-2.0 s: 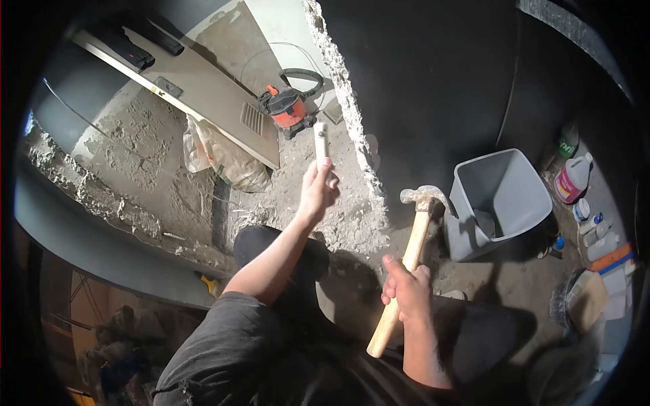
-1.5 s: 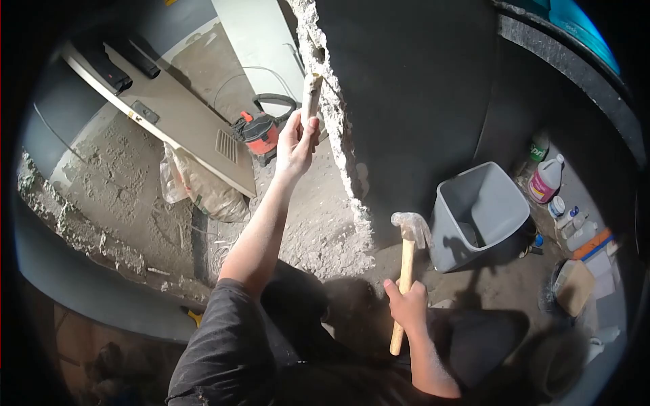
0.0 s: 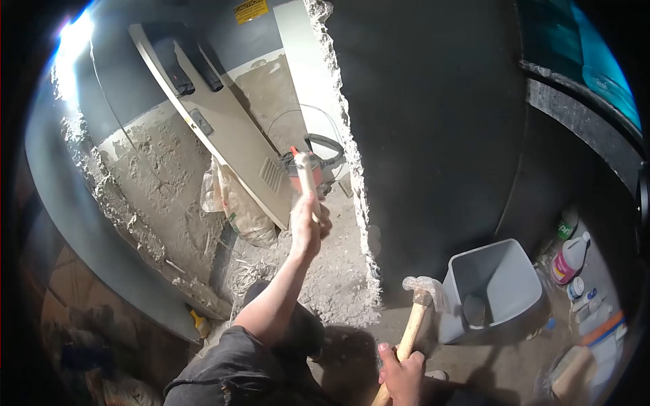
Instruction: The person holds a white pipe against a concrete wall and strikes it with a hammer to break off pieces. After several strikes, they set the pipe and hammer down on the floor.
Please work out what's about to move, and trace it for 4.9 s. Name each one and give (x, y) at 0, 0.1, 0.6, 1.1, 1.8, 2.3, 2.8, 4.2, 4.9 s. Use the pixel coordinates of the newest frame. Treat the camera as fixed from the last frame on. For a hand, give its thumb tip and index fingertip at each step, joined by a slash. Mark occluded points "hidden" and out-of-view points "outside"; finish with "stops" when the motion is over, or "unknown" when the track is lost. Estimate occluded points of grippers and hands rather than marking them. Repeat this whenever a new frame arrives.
white pipe with nail: (308, 185) (295, 166) (345, 216) (278, 193) (283, 201) (288, 203) (290, 204) (312, 203) (332, 164)
wooden-handled claw hammer: (406, 343) (402, 344) (401, 344) (391, 344) (391, 344) (392, 344) (393, 345) (373, 344) (407, 333)
left hand: (306, 191)/(321, 200) (292, 173)/(310, 179) (344, 222)/(350, 236) (275, 194)/(287, 200) (280, 204)/(291, 209) (283, 204)/(295, 210) (285, 206)/(298, 213) (306, 205)/(320, 214) (331, 172)/(333, 162)
right hand: (382, 343)/(388, 358) (383, 341)/(384, 357) (378, 342)/(389, 353) (369, 342)/(380, 354) (369, 344)/(376, 354) (370, 344)/(378, 354) (370, 345)/(377, 356) (355, 338)/(369, 350) (388, 336)/(390, 344)

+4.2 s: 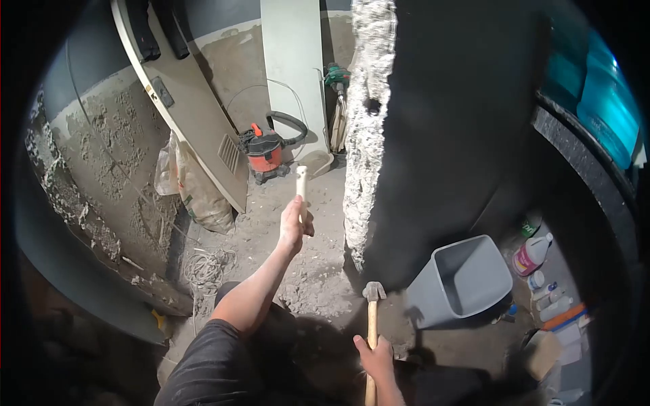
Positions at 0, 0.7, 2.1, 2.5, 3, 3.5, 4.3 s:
white pipe with nail: (302, 194) (341, 154) (345, 144) (329, 131) (329, 121) (325, 119) (318, 120)
wooden-handled claw hammer: (373, 340) (405, 327) (372, 191) (322, 102) (312, 102) (340, 118) (340, 98)
left hand: (296, 196)/(308, 206) (340, 164)/(339, 152) (343, 169)/(337, 164) (329, 156)/(329, 155) (324, 151)/(319, 150) (309, 146)/(310, 145) (309, 148)/(307, 142)
right hand: (355, 337)/(367, 346) (387, 331)/(388, 339) (349, 205)/(369, 214) (307, 120)/(329, 156) (294, 120)/(329, 120) (331, 140)/(356, 133) (323, 112)/(365, 142)

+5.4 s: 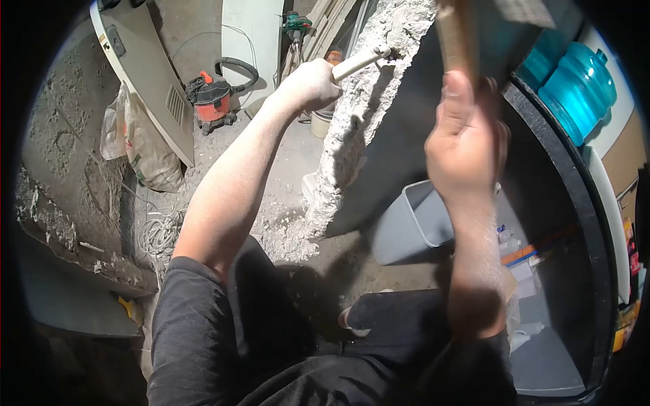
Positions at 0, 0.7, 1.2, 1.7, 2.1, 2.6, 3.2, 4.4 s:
white pipe with nail: (349, 66) (344, 72) (343, 72) (341, 68) (335, 75) (341, 77) (348, 86) (344, 34)
wooden-handled claw hammer: (460, 61) (407, 96) (398, 98) (490, 114) (401, 98) (435, 87) (414, 133) (477, 121)
left hand: (333, 91)/(327, 89) (328, 88)/(322, 89) (328, 92)/(319, 89) (330, 94)/(325, 87) (328, 99)/(319, 94) (337, 103)/(329, 97) (340, 109)/(333, 103) (342, 38)/(336, 58)
right hand: (450, 70)/(444, 92) (410, 110)/(421, 122) (397, 112)/(405, 129) (480, 128)/(461, 141) (403, 109)/(416, 123) (426, 95)/(428, 110) (403, 143)/(412, 134) (480, 122)/(472, 149)

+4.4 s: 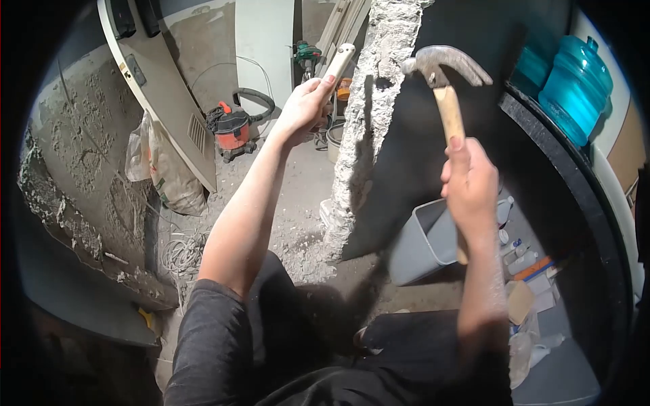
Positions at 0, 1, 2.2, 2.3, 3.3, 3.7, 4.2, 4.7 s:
white pipe with nail: (334, 71) (338, 91) (343, 87) (342, 87) (348, 84) (350, 88) (348, 85) (353, 90)
wooden-handled claw hammer: (454, 137) (376, 8) (330, 7) (315, 9) (401, 2) (401, 19) outside outside
left hand: (333, 75)/(331, 93) (341, 91)/(340, 109) (344, 91)/(345, 109) (342, 91)/(344, 109) (350, 88)/(350, 109) (353, 91)/(352, 112) (349, 91)/(353, 113) (357, 95)/(354, 114)
right hand: (456, 137)/(453, 164) (335, 18)/(366, 12) (320, 20)/(330, 19) (300, 8)/(308, 11) outside (364, 11)/(385, 16) outside outside

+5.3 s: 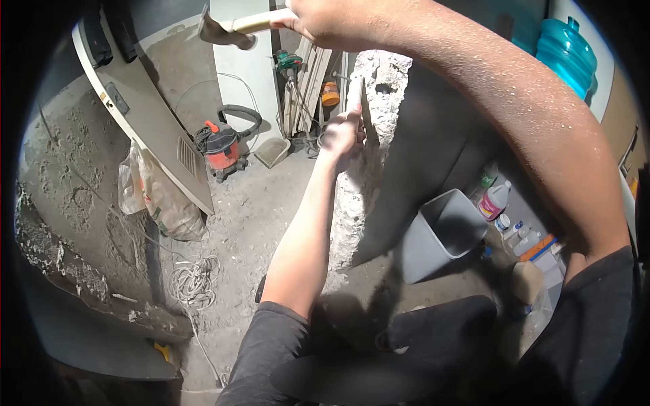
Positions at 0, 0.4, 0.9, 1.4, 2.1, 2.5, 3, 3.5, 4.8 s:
white pipe with nail: (354, 101) (353, 101) (354, 100) (353, 101) (356, 101) (354, 101) (353, 102) (318, 98) (387, 143)
wooden-handled claw hammer: (320, 16) (307, 18) (351, 28) (357, 34) outside (382, 34) (369, 44) (399, 46) (437, 219)
left hand: (358, 103)/(359, 123) (357, 104)/(357, 124) (358, 104)/(358, 124) (356, 105)/(362, 124) (365, 106)/(360, 127) (360, 106)/(356, 126) (358, 107)/(357, 123) (317, 99)/(333, 117) (396, 158)/(379, 154)
right hand: (306, 21)/(315, 18) (270, 24)/(284, 19) (311, 34)/(329, 29) (332, 40)/(341, 39) (273, 2)/outside (356, 43)/(366, 40) (347, 64)/(350, 58) (400, 39)/(387, 35) (452, 221)/(421, 230)

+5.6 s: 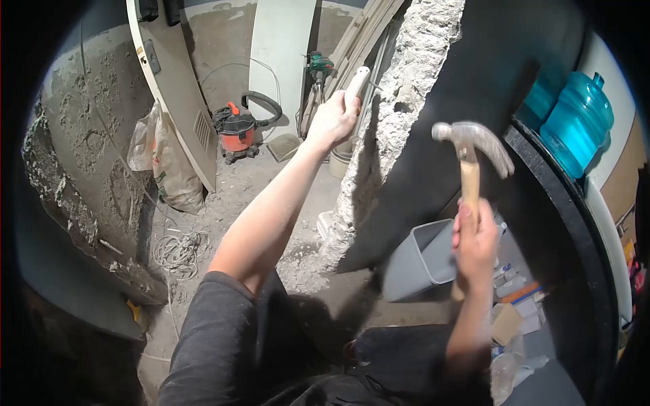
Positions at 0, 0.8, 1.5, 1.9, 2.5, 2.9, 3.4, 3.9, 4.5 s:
white pipe with nail: (352, 92) (362, 89) (359, 98) (327, 81) (362, 113) (372, 122) (354, 125) (374, 130) (345, 107)
wooden-handled claw hammer: (469, 203) (370, 9) (389, 26) (399, 9) (507, 188) (446, 231) (475, 240) (484, 253) (477, 251)
left hand: (357, 98)/(348, 99) (362, 94)/(359, 95) (362, 104)/(354, 114) (331, 89)/(316, 95) (368, 124)/(356, 122) (379, 141)/(370, 135) (367, 143)/(362, 135) (372, 123)/(377, 147) (344, 98)/(358, 119)
right hand: (463, 203)/(458, 213) (354, 10)/(346, 3) (364, 36)/(361, 38) (375, 7)/(365, 5) (505, 189)/(512, 165) (450, 229)/(451, 215) (473, 232)/(468, 241) (484, 241)/(480, 245) (475, 240)/(471, 245)

